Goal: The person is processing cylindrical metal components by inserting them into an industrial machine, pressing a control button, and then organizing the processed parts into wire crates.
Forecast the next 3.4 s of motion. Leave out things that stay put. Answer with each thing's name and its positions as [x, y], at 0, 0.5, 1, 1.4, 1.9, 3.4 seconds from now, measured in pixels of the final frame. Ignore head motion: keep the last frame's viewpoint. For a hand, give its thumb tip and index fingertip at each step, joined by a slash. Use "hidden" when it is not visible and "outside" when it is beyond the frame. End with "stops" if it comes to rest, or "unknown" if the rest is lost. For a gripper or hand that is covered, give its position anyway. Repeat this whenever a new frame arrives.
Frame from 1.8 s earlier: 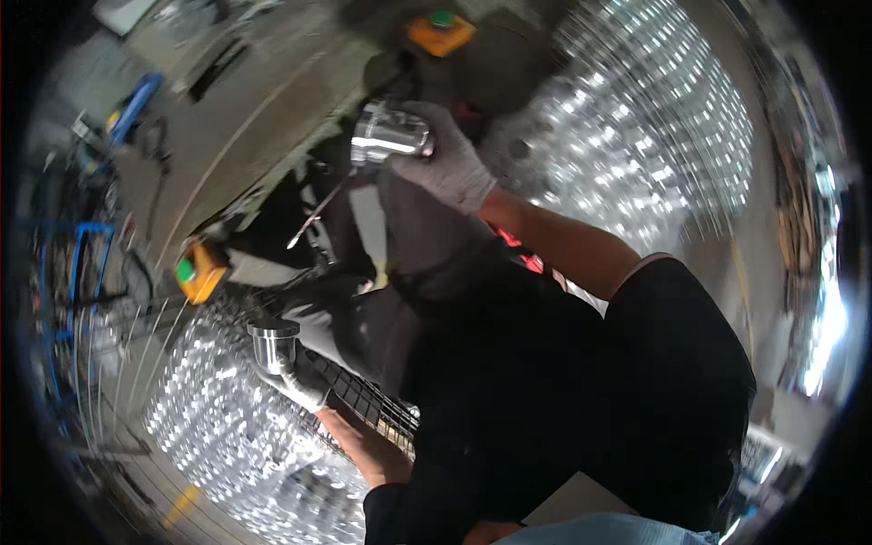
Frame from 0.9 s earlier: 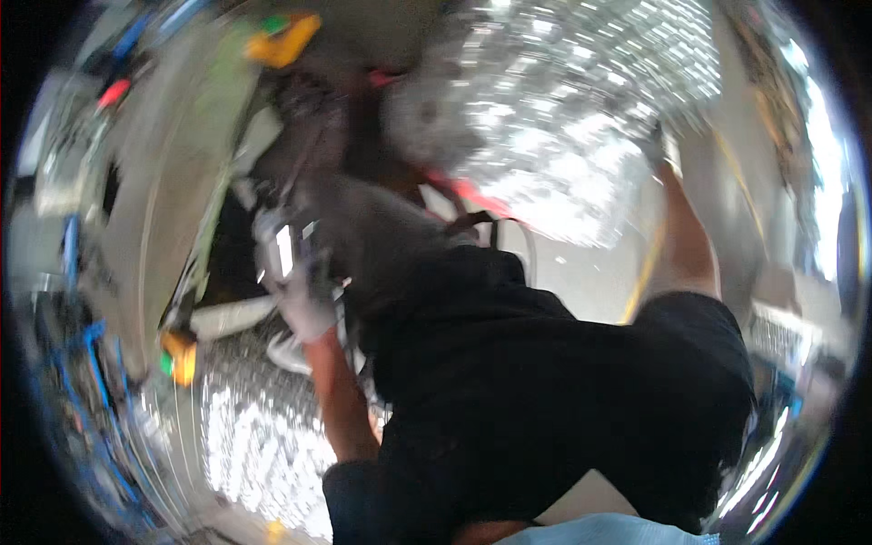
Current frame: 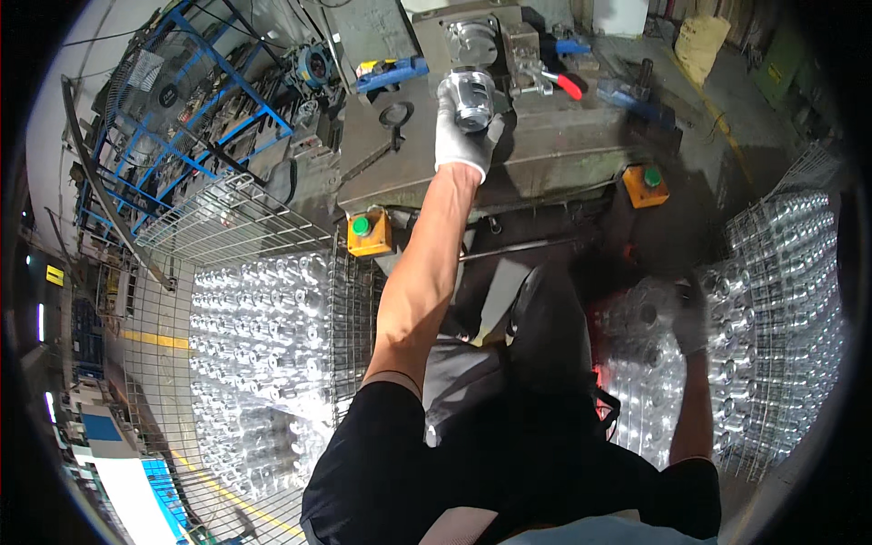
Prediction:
shiny metal cup: [470, 99] [471, 47] [489, 48] [477, 47] stops
left hand: [440, 92]/[464, 84] [476, 73]/[479, 59] [478, 53]/[495, 63] [437, 165]/[418, 149] [408, 238]/[375, 212] [308, 298]/[290, 295]
right hand: [670, 289]/[681, 266] [594, 214]/[604, 183] [578, 42]/[577, 43] [601, 126]/[606, 105] [633, 173]/[649, 147] [534, 119]/[555, 114]

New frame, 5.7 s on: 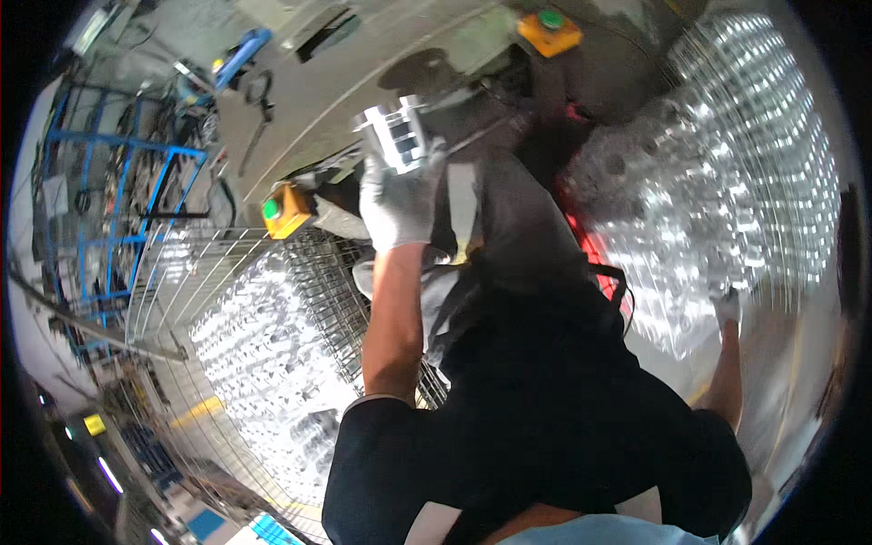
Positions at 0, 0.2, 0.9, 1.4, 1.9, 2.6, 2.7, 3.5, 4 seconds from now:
shiny metal cup: [395, 135] [348, 110] outside stops
shiny metal cup: hidden hidden hidden hidden hidden hidden hidden [321, 392] [316, 320]
left hand: [368, 155]/[388, 122] [333, 132]/[358, 103] outside outside outside [338, 205]/[295, 190] [338, 203]/[296, 188] [327, 371]/[315, 380] [321, 317]/[306, 322]
right hand: [711, 297]/[724, 280] [720, 271]/[739, 260] [535, 82]/[535, 51] outside outside [561, 48]/[558, 10] [558, 48]/[556, 10] [478, 11]/outside outside

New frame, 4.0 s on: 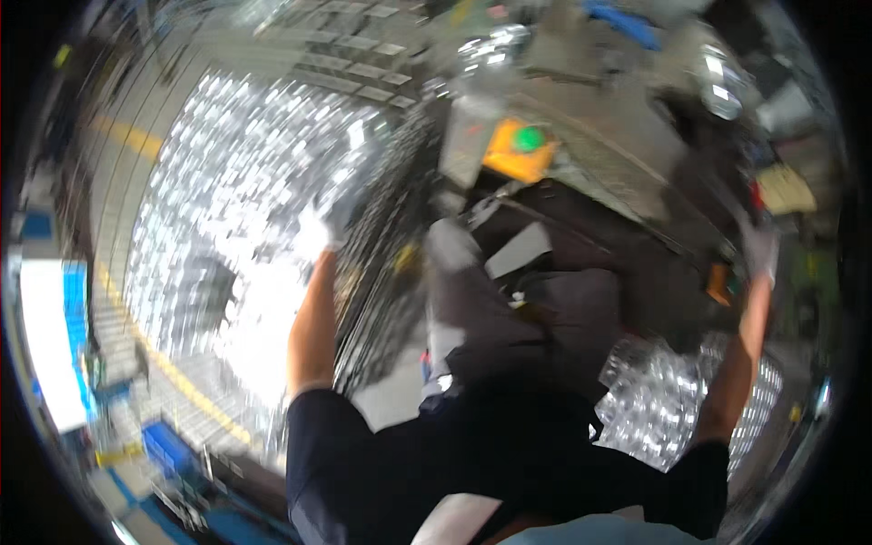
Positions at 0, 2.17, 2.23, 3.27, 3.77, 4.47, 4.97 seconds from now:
shiny metal cup: [719, 82] [583, 482] [578, 484] hidden hidden hidden hidden
shiny metal cup: [322, 207] [687, 305] [697, 297] [703, 83] [719, 89] [729, 98] [729, 98]
red-handled toggle clamp: [756, 193] [756, 193] [756, 193] [756, 193] [734, 163] [740, 147] [736, 147]
left hand: [329, 210]/[309, 199] [614, 251]/[624, 249] [632, 262]/[629, 245] [664, 82]/[680, 82] [685, 74]/[686, 91] [543, 182]/[529, 128] [405, 195]/[378, 168]
right hand: [735, 198]/[745, 188] [562, 484]/[572, 487] [563, 486]/[575, 488] [705, 255]/[719, 239] [751, 156]/[747, 147] [709, 264]/[725, 251] [711, 285]/[733, 275]

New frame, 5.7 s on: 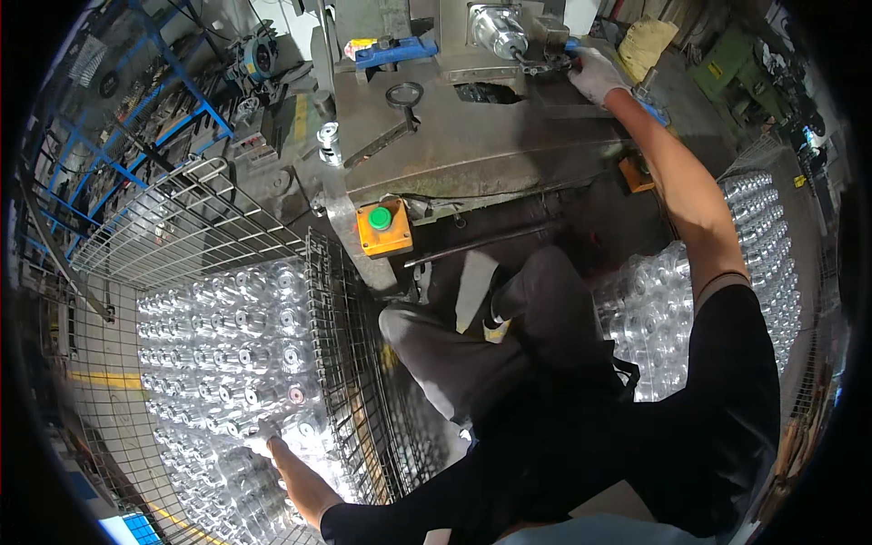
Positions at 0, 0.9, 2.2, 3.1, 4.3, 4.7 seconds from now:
shiny metal cup: [500, 33] [500, 29] [695, 359] hidden hidden hidden
shiny metal cup: [253, 433] [391, 344] [567, 244] [501, 37] stops
red-handled toggle clamp: [567, 64] [590, 81] [590, 81] [590, 81] [561, 77] [566, 67]
left hand: [259, 418]/[246, 435] [370, 363]/[367, 334] [542, 249]/[541, 229] [497, 39]/[478, 52] [470, 35]/[486, 47] [372, 71]/[380, 81]
right hand: [572, 66]/[578, 45] [476, 28]/[498, 34] [679, 379]/[693, 363] [614, 250]/[615, 226] [583, 35]/[577, 42] [612, 101]/[610, 105]

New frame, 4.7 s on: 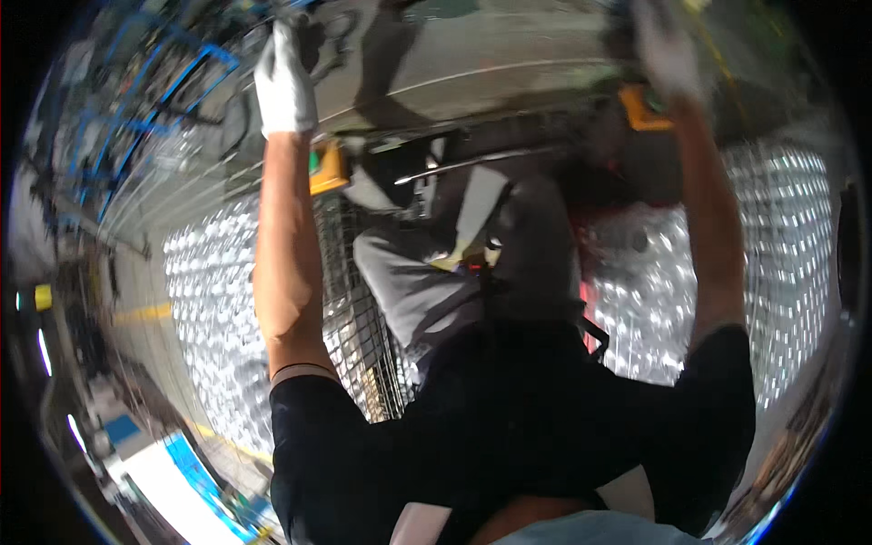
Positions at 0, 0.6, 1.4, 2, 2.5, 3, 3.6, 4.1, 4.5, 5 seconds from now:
shiny metal cup: outside outside outside outside outside [711, 326] [654, 367] hidden hidden hidden
shiny metal cup: hidden hidden [272, 294] [250, 307] [274, 294] [430, 233] [496, 190] [433, 20] outside outside
left hand: [275, 25]/[310, 20] [370, 169]/[331, 141] [270, 282]/[262, 289] [253, 300]/[241, 312] [278, 296]/[263, 284] [380, 233]/[412, 215] [465, 185]/[489, 165] [404, 24]/[438, 16] outside outside
right hand: [635, 20]/[636, 25] [653, 114]/[668, 84] outside outside outside [701, 321]/[722, 315] [639, 376]/[660, 370] [654, 324]/[677, 307] [620, 218]/[637, 188] outside

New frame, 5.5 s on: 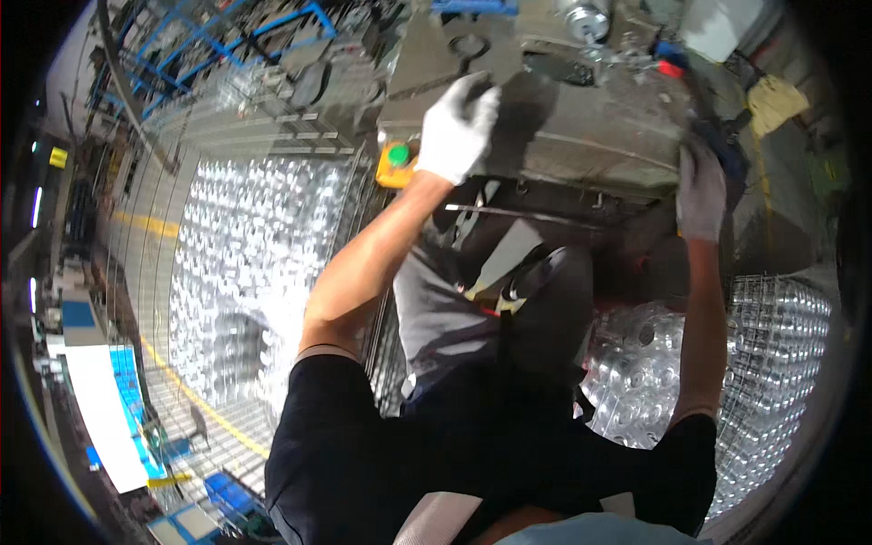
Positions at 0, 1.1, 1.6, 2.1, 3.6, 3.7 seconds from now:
shiny metal cup: [585, 18] [585, 18] [585, 18] [590, 8] [679, 391] hidden
shiny metal cup: hidden hidden [241, 294] [235, 291] [528, 196] [523, 156]
red-handled toggle clamp: [664, 67] [664, 67] [678, 101] [668, 94] stops
left hand: [498, 96]/[483, 77] [257, 295]/[238, 302] [249, 287]/[235, 294] [229, 288]/[230, 293] [500, 194]/[533, 188] [501, 149]/[532, 142]
right hand: [685, 150]/[693, 137] [672, 190]/[696, 165] [677, 117]/[697, 118] [564, 2]/[614, 18] [659, 406]/[689, 398] [674, 392]/[703, 383]

